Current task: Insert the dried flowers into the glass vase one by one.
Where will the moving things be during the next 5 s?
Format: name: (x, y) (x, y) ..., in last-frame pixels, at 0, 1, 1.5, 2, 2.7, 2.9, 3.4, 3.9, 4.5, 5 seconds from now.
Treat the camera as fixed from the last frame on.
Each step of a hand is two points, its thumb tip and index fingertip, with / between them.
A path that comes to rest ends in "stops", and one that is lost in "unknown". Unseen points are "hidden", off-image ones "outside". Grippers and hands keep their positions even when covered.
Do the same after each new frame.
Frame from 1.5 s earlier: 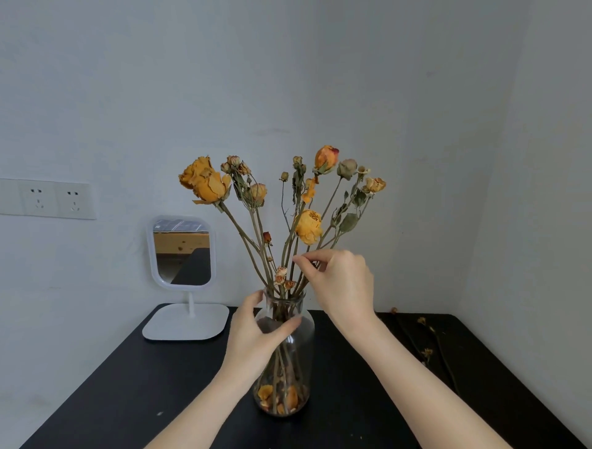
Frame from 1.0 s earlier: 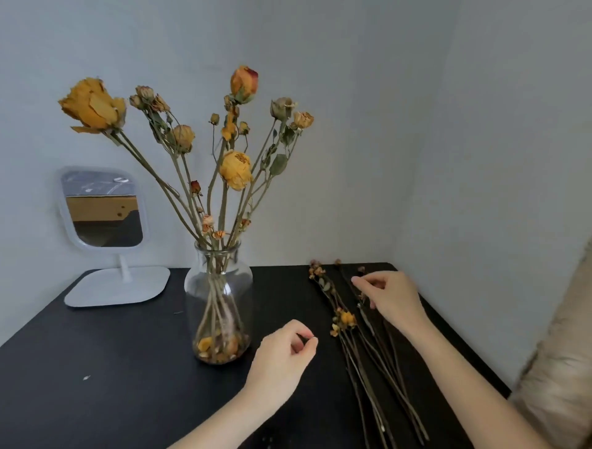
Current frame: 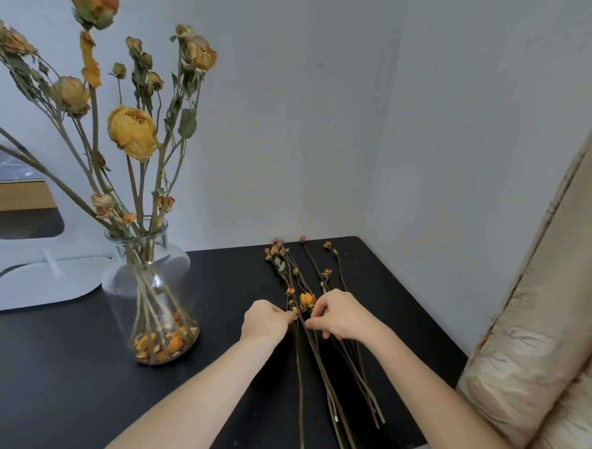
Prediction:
dried stem with small red blooms: (299, 361) (251, 318) hidden hidden outside outside outside stops
long branched spray of tan rosebuds: (312, 343) (317, 290) (272, 280) (264, 269) (261, 273) (258, 275) (251, 269) (255, 124) (249, 40) (145, 83)
left hand: (294, 309)/(291, 319) (256, 239)/(257, 244) outside outside (101, 175)/(104, 175) (104, 176)/(105, 172) (120, 235)/(88, 237) (176, 242)/(143, 226) (163, 255)/(148, 225) (163, 255)/(143, 224)
right hand: (303, 319)/(308, 323) (305, 264)/(300, 268) (262, 250)/(263, 251) (257, 246)/(257, 247) (252, 250)/(253, 253) (250, 251)/(249, 256) (244, 241)/(244, 243) (252, 147)/(246, 146) (233, 87)/(220, 85) (146, 156)/(148, 166)

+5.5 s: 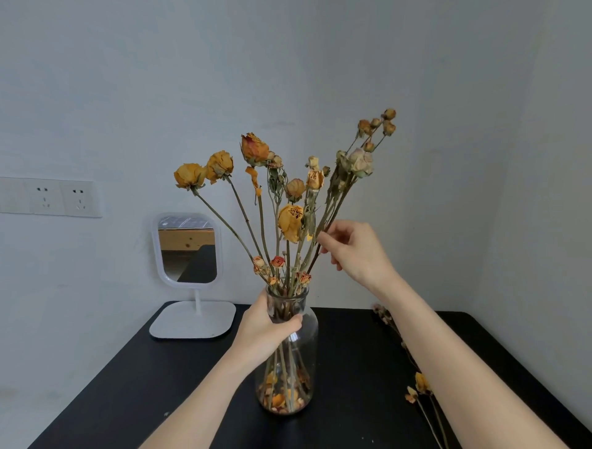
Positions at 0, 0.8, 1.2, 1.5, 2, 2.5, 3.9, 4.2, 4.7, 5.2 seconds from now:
long branched spray of tan rosebuds: (328, 222) (322, 242) (315, 245) (311, 248) (312, 238) stops
short dried stem with small pale orange flower: (426, 417) (426, 417) (426, 417) (426, 417) (426, 417) (426, 417) (348, 321) (295, 288) (298, 276) (310, 296)
dried orange-yellow rose on curved stem: (436, 410) (436, 410) (436, 410) (436, 410) (436, 410) (436, 410) (436, 415) (427, 413) (418, 406) (419, 406)
left hand: (303, 315)/(286, 286) (306, 315)/(291, 288) (311, 311)/(287, 283) (303, 310)/(285, 283) (281, 340)/(264, 330) (422, 404)/(412, 408) (337, 311)/(341, 308) (275, 256)/(280, 257) (285, 250)/(288, 246) (298, 264)/(298, 261)
right hand: (316, 231)/(318, 245) (308, 248)/(314, 261) (302, 250)/(305, 262) (298, 255)/(297, 267) (312, 267)/(309, 256) (441, 356)/(436, 352) (397, 346)/(397, 351) (385, 337)/(386, 343) (378, 334)/(380, 342) (379, 334)/(381, 342)

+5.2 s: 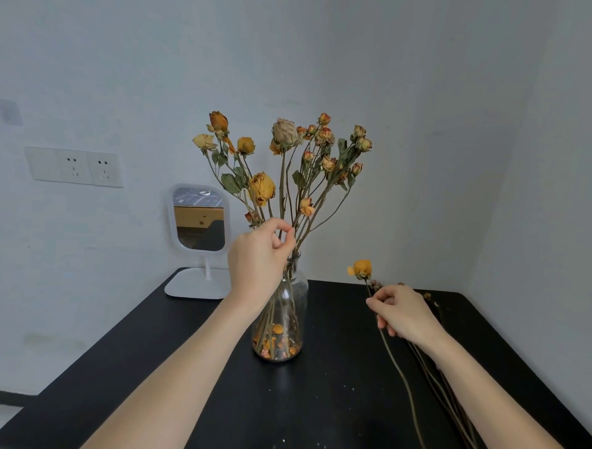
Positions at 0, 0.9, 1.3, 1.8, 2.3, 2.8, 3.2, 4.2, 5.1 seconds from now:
short dried stem with small pale orange flower: (293, 245) (273, 245) (273, 245) (273, 245) (273, 245) (273, 245) hidden hidden hidden
dried orange-yellow rose on curved stem: (390, 354) (381, 350) (363, 261) (380, 202) (356, 191) (309, 205) (289, 241) (284, 261) (282, 264)
left hand: (292, 228)/(293, 226) (294, 277)/(273, 282) (302, 266)/(271, 255) (293, 276)/(276, 252) (293, 276)/(274, 252) (295, 277)/(271, 249) (289, 277)/(269, 250) (290, 277)/(265, 252) (410, 342)/(405, 350)
right hand: (365, 297)/(366, 304) (358, 293)/(358, 300) (372, 226)/(366, 229) (406, 182)/(397, 186) (377, 170)/(368, 175) (319, 188)/(311, 196) (291, 223)/(290, 230) (284, 250)/(291, 251) (445, 341)/(448, 344)

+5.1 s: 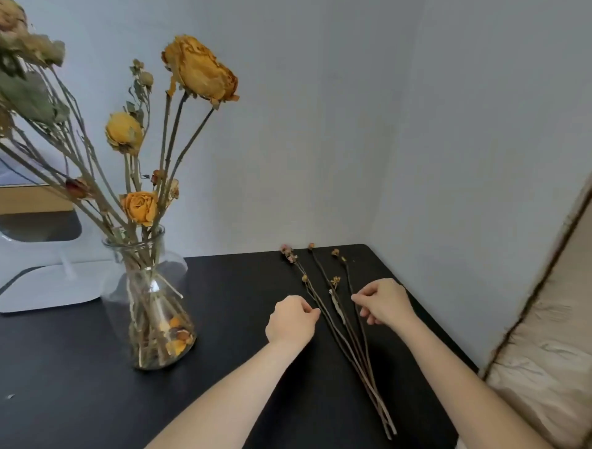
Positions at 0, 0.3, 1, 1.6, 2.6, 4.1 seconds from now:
forked dried stem with red rosebud: (340, 347) (340, 347) (315, 339) (251, 274) outside (113, 223)
long dried spray of pink rosebuds: (337, 331) (337, 331) (340, 336) (328, 312) (288, 298) (267, 299)
left hand: (318, 305)/(314, 313) (330, 313)/(321, 316) (308, 300)/(304, 314) (262, 262)/(266, 259) outside (123, 202)/(122, 200)
right hand: (351, 296)/(353, 298) (339, 305)/(339, 310) (327, 320)/(333, 325) (318, 279)/(319, 291) (281, 274)/(286, 278) (258, 280)/(261, 282)

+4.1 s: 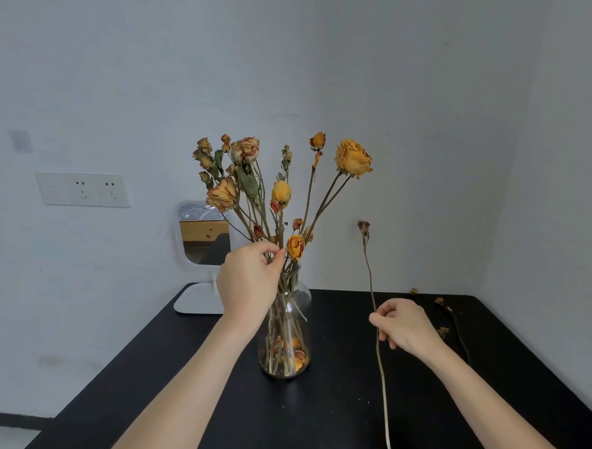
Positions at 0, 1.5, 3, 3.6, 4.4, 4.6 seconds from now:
long dried spray of pink rosebuds: (377, 333) (433, 139) (318, 216) (308, 221) (302, 228) (301, 228)
left hand: (286, 243)/(282, 241) (298, 288)/(282, 264) (295, 289)/(284, 266) (299, 286)/(278, 262) (290, 289)/(258, 259) (283, 316)/(268, 300)
right hand: (368, 315)/(371, 318) (385, 185)/(382, 184) (304, 227)/(307, 239) (297, 225)/(301, 236) (294, 231)/(295, 233) (312, 238)/(311, 231)

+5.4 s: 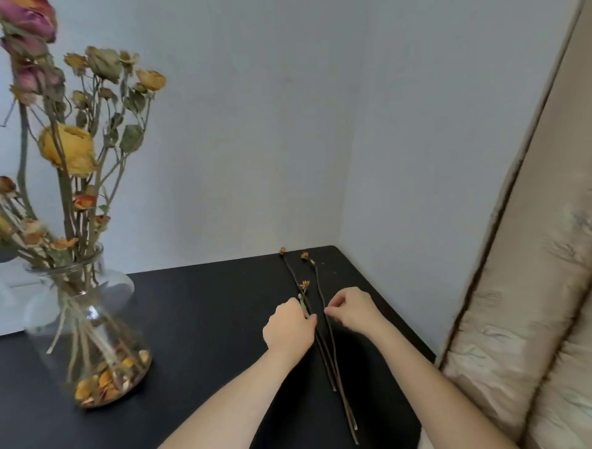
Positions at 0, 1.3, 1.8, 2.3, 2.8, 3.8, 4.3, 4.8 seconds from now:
short pale dried stem with small orange bud: (316, 333) (203, 317) outside outside outside (66, 238) (63, 236) (66, 251)
long thin dark stem with tiny bud: (319, 331) (291, 283) (237, 291) (232, 296) (230, 296) (228, 297) (223, 296) (216, 290)
left hand: (313, 310)/(301, 313) (206, 309)/(208, 312) outside outside outside/(3, 187) (85, 219)/(87, 211) (89, 210)/(74, 191) (88, 260)/(63, 262)
right hand: (324, 307)/(325, 307) (283, 259)/(281, 268) (226, 258)/(228, 263) (219, 260)/(220, 266) (217, 262)/(219, 266) (214, 265)/(215, 270) (209, 262)/(212, 265) (203, 257)/(206, 261)

